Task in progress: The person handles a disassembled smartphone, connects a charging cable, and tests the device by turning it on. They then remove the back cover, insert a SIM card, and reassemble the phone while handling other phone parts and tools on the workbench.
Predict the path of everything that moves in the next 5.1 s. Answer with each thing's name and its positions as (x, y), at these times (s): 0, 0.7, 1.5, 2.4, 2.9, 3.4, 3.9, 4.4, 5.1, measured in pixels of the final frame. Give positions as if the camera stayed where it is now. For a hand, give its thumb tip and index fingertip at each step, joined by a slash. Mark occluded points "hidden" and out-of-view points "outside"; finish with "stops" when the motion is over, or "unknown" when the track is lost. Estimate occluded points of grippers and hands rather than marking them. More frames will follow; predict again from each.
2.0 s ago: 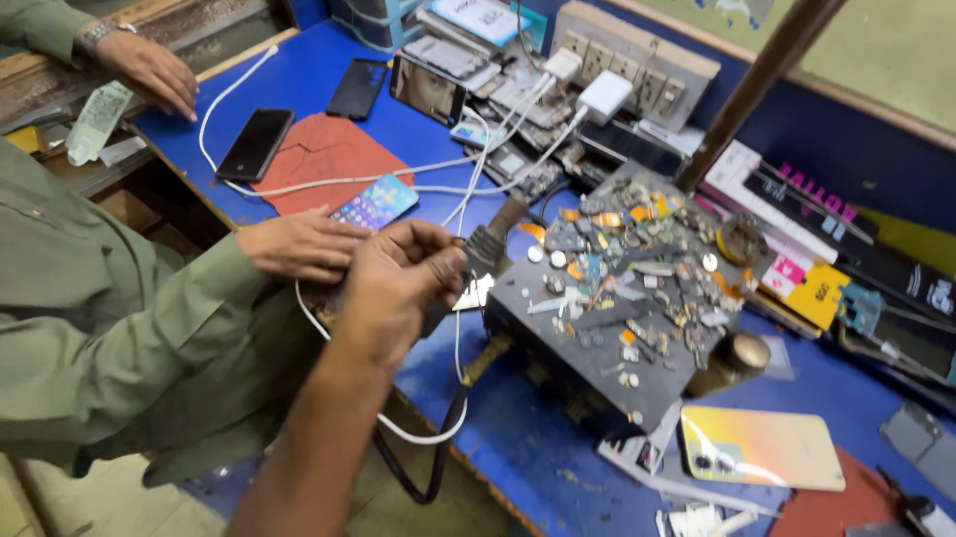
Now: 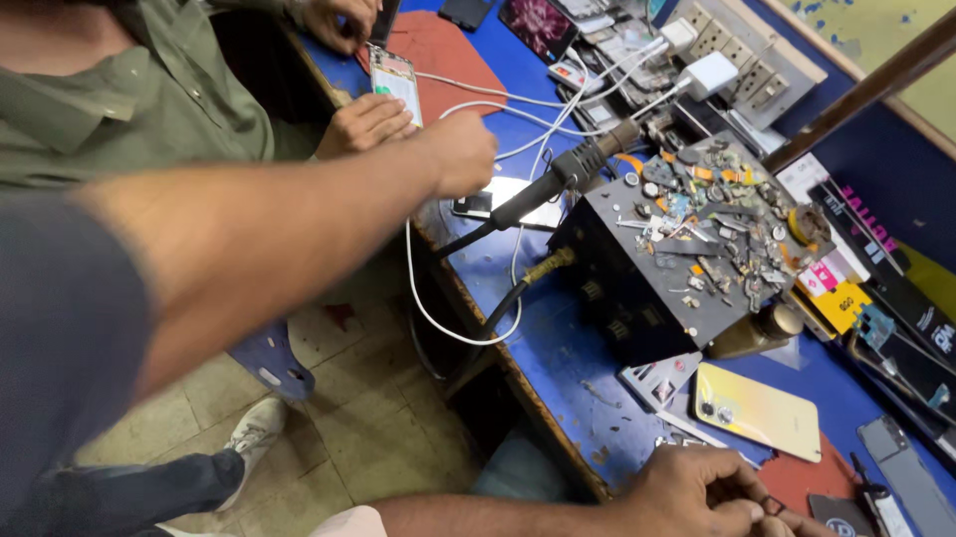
gold smartphone: (757, 412) (757, 412) (757, 412) (757, 412) (757, 412) (757, 412) (757, 412) (742, 433) (839, 437)
SIM card tray: hidden outside outside hidden hidden hidden hidden hidden (686, 522)
left hand: (753, 511)/(750, 504) outside/(734, 525) outside/(711, 536) (663, 527)/(657, 530) outside/(689, 532) (685, 527)/(689, 517) (679, 527)/(679, 515) (671, 522)/(678, 518) (677, 514)/(686, 515)
right hand: (753, 499)/(752, 502) outside outside (708, 516)/(677, 476) (714, 504)/(681, 466) (698, 479)/(667, 443) (679, 460)/(651, 426) (744, 466)/(753, 426) (928, 474)/(948, 455)

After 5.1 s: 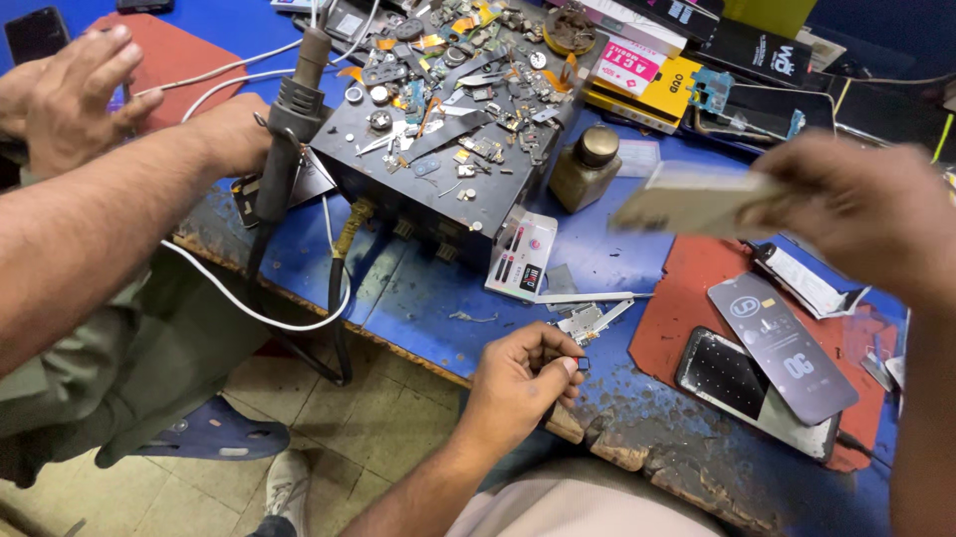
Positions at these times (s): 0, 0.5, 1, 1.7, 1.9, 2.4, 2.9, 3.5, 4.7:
gold smartphone: (699, 201) (464, 54) (268, 41) (130, 66) (122, 60) outside hidden hidden hidden
SIM card tray: (580, 364) (572, 364) (559, 354) (501, 352) (543, 357) hidden hidden (740, 383) (730, 366)
small SIM card: hidden hidden hidden hidden (445, 396) (445, 396) (626, 396) (790, 396) (750, 372)
left hand: (569, 361)/(577, 358) (565, 362)/(571, 358) (550, 355)/(556, 351) (363, 362)/(396, 366) (434, 427)/(468, 420) (423, 401)/(449, 417) (504, 376)/(508, 367) (732, 383)/(736, 376) (725, 363)/(725, 356)
right hand: (738, 202)/(752, 171) (515, 66)/(498, 29) (319, 55)/(312, 14) (177, 80)/(174, 85) (162, 67)/(157, 67) (439, 383)/(420, 381) (537, 391)/(524, 389) (808, 407)/(796, 389) (776, 379)/(756, 364)

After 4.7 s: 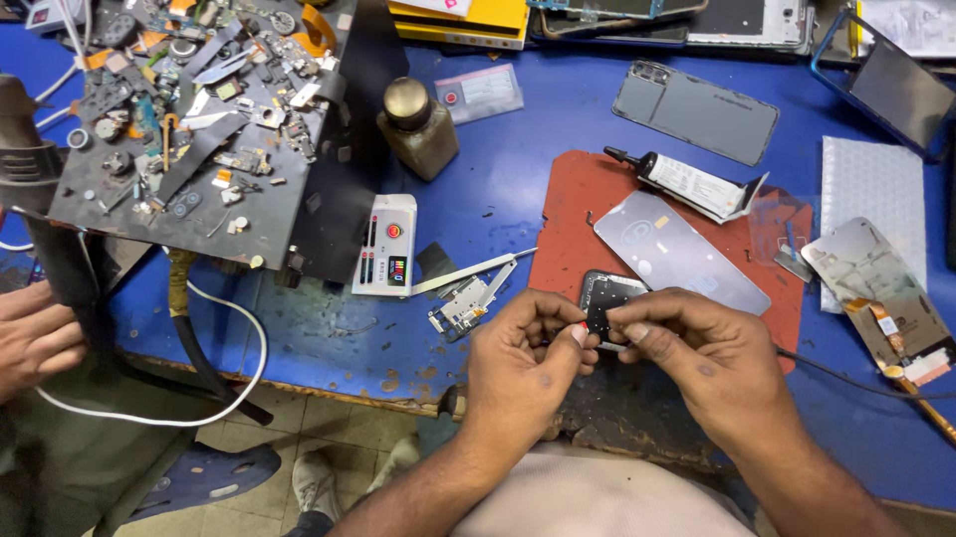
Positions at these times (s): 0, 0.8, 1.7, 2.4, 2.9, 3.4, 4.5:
SIM card tray: (586, 328) (580, 323) (574, 327) (569, 336) (579, 349) (597, 367) (601, 359)
small SIM card: (608, 330) (586, 320) (582, 323) (581, 337) (581, 347) (600, 363) (601, 356)
left hand: (579, 327)/(580, 318) (572, 328)/(573, 323) (561, 327)/(560, 317) (560, 335)/(559, 328) (570, 354)/(581, 331) (582, 373)/(599, 344) (576, 383)/(601, 345)
right hand: (636, 330)/(616, 316) (598, 327)/(591, 302) (590, 327)/(589, 290) (612, 314)/(606, 281) (609, 395)/(616, 377) (602, 411)/(618, 372) (595, 393)/(601, 360)

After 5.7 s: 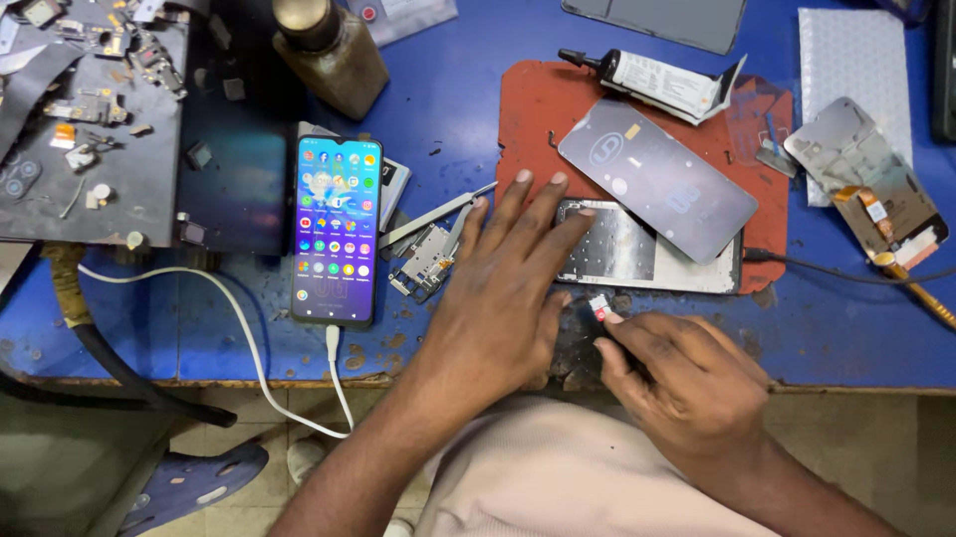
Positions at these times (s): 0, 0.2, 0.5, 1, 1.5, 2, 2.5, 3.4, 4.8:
SIM card tray: (602, 309) (590, 308) (586, 307) (578, 307) (575, 306) (576, 302) hidden hidden hidden
small SIM card: (599, 303) (587, 302) (583, 303) (577, 302) (575, 301) hidden hidden hidden hidden
black smartphone: (648, 248) (643, 251) (636, 256) (630, 259) (628, 258) (631, 257) (637, 249) (655, 229) (703, 254)
glass screen protector: (657, 180) (657, 180) (657, 180) (657, 180) (657, 180) (657, 180) (657, 180) (657, 180) (671, 196)
left hand: (556, 297)/(575, 215) (555, 296)/(571, 213) (549, 304)/(557, 220) (541, 306)/(547, 223) (539, 305)/(545, 222) (540, 305)/(549, 224) (546, 297)/(550, 212) (577, 275)/(573, 170) (607, 239)/(603, 246)
right hand: (604, 342)/(615, 319) (593, 341)/(603, 318) (588, 338)/(598, 318) (575, 338)/(588, 321) (569, 338)/(583, 321) (572, 333)/(588, 315) (594, 300)/(610, 294) (613, 279)/(618, 261) (713, 264)/(743, 169)

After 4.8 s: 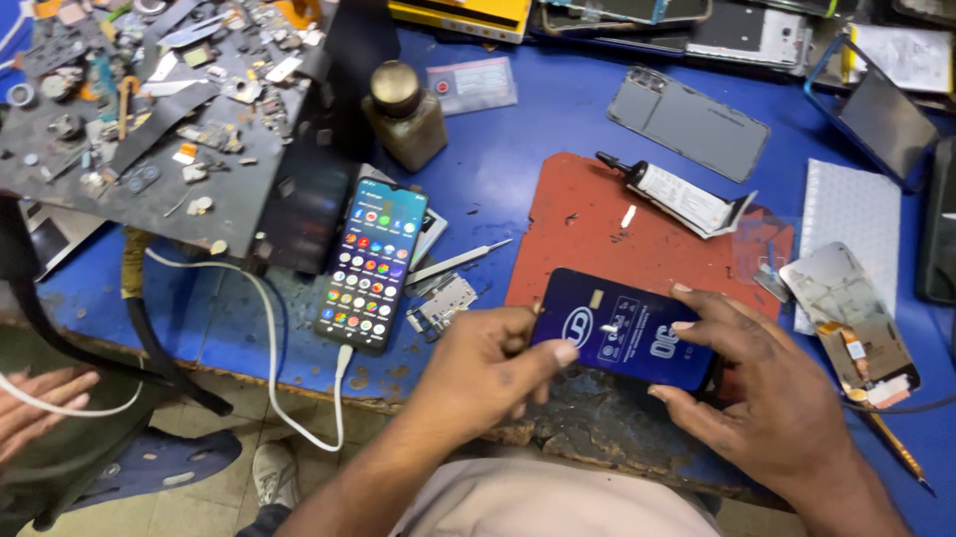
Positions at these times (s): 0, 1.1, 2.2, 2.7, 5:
black smartphone: (657, 376) (703, 335) (810, 344) (864, 356) (947, 248)
glass screen protector: (624, 328) (666, 341) (730, 353) (775, 376) (947, 241)
black charging cable: (904, 409) (904, 409) outside outside hidden
left hand: (565, 350)/(564, 353) (522, 322)/(530, 322) (621, 342)/(609, 279) (639, 376)/(645, 347) (392, 309)/(360, 261)
right hand: (655, 394)/(688, 320) (683, 414)/(686, 349) (706, 413)/(723, 375) (761, 401)/(759, 365) unknown

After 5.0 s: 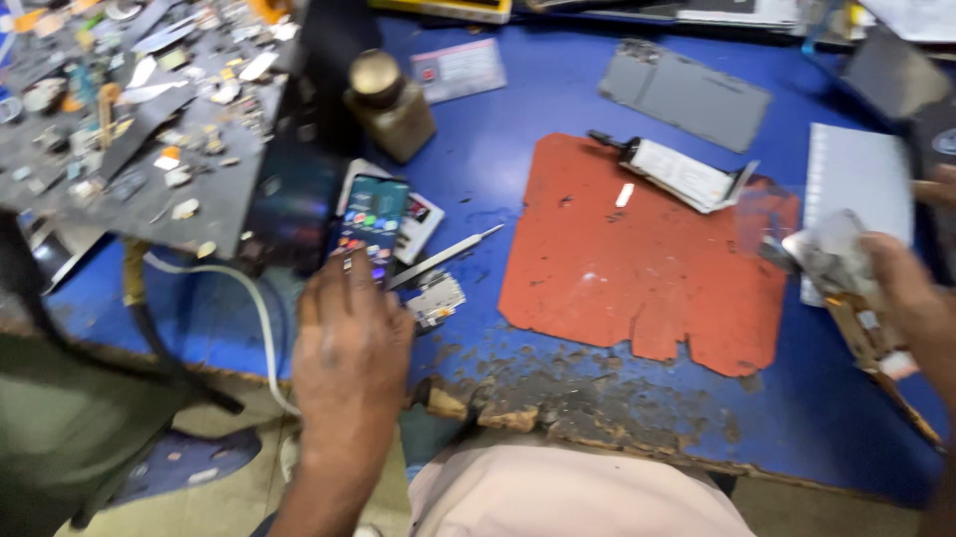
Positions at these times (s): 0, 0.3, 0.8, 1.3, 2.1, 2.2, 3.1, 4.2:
smartphone without back cover: (369, 239) (362, 242) (438, 283) (542, 302) (558, 328) (559, 330) (540, 311) (575, 343)
white charging cable: (266, 328) (266, 321) (268, 332) (289, 354) (294, 359) (293, 359) (291, 358) (261, 373)
left hand: (388, 296)/(352, 250) (363, 295)/(343, 248) (408, 341)/(413, 292) (508, 355)/(515, 318) (513, 401)/(509, 377) (514, 401)/(510, 375) (503, 398)/(503, 377) (586, 367)/(596, 312)

